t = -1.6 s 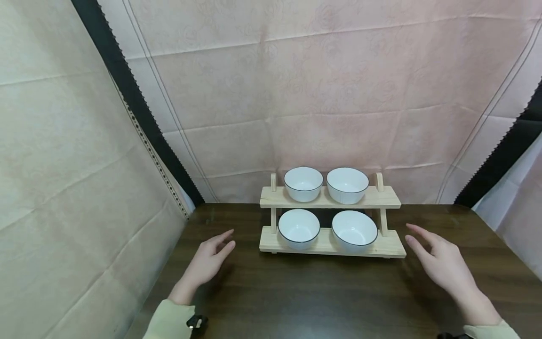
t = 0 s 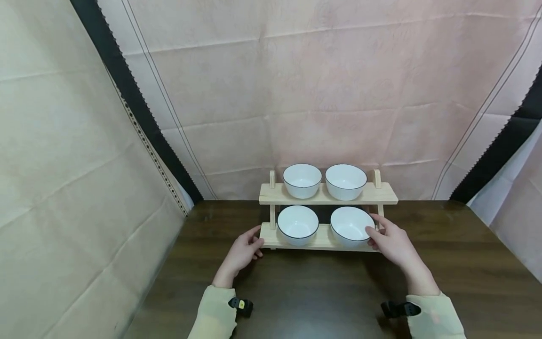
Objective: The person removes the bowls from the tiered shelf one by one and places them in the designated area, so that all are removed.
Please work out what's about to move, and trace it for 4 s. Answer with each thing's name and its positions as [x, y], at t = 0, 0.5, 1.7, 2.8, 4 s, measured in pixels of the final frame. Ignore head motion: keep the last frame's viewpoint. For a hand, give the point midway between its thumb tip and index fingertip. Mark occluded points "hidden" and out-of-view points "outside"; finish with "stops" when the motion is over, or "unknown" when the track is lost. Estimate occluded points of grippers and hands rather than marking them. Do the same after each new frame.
white bowl with dark rim: [352, 226] [352, 227] [350, 234] [327, 268] [283, 282]
right hand: [366, 220] [366, 220] [364, 226] [332, 249] [284, 258]

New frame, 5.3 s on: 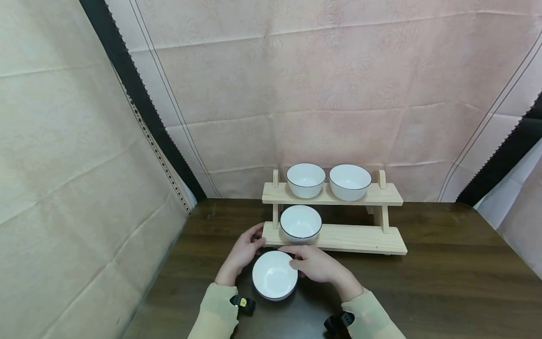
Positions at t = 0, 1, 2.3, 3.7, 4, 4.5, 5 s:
right hand: [281, 256] [281, 258] [287, 255] [304, 223] [315, 213] [320, 212] [316, 217]

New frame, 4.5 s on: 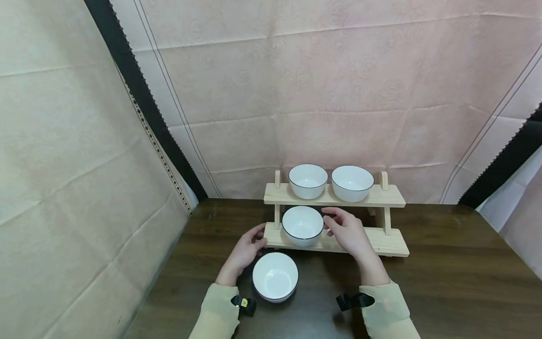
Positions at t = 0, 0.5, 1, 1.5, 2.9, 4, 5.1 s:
right hand: [322, 213] [318, 218] [316, 219] [316, 219] [317, 219] [320, 220] [323, 225]

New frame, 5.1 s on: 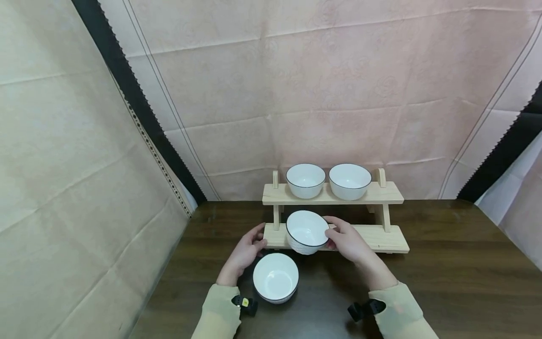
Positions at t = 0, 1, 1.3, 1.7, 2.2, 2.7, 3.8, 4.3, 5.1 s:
white bowl with dark rim: [307, 232] [321, 248] [323, 261] [325, 272] [329, 280] [329, 282] [326, 281] stops
right hand: [321, 224] [330, 233] [327, 242] [327, 250] [326, 255] stops

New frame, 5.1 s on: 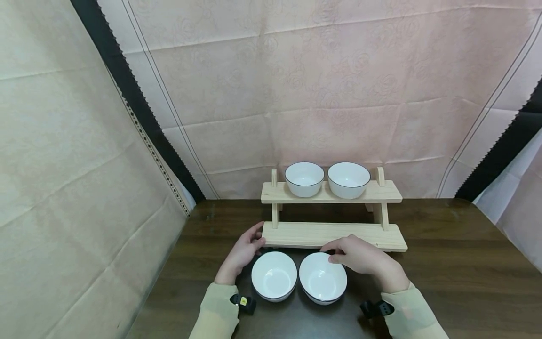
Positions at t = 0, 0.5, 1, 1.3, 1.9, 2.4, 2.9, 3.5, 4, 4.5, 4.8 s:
left hand: [263, 229] [263, 229] [262, 229] [263, 230] [260, 229] [258, 224] [256, 200] [261, 186] [265, 188] stops
right hand: [323, 256] [325, 257] [324, 257] [324, 255] [323, 239] [336, 225] [374, 192] [361, 171] [362, 173] stops

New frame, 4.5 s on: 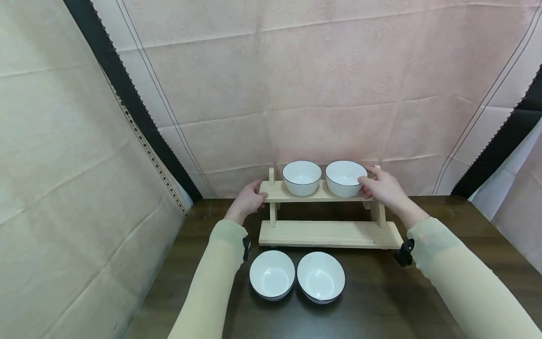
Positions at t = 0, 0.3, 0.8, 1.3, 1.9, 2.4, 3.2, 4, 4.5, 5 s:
white bowl with dark rim: [346, 179] [347, 178] [348, 178] [348, 179] [350, 180] [350, 192] [359, 231] [370, 259] [376, 272] [375, 279]
right hand: [360, 172] [361, 172] [362, 173] [362, 174] [366, 177] [364, 186] [369, 220] [374, 242] [374, 250] [372, 255]

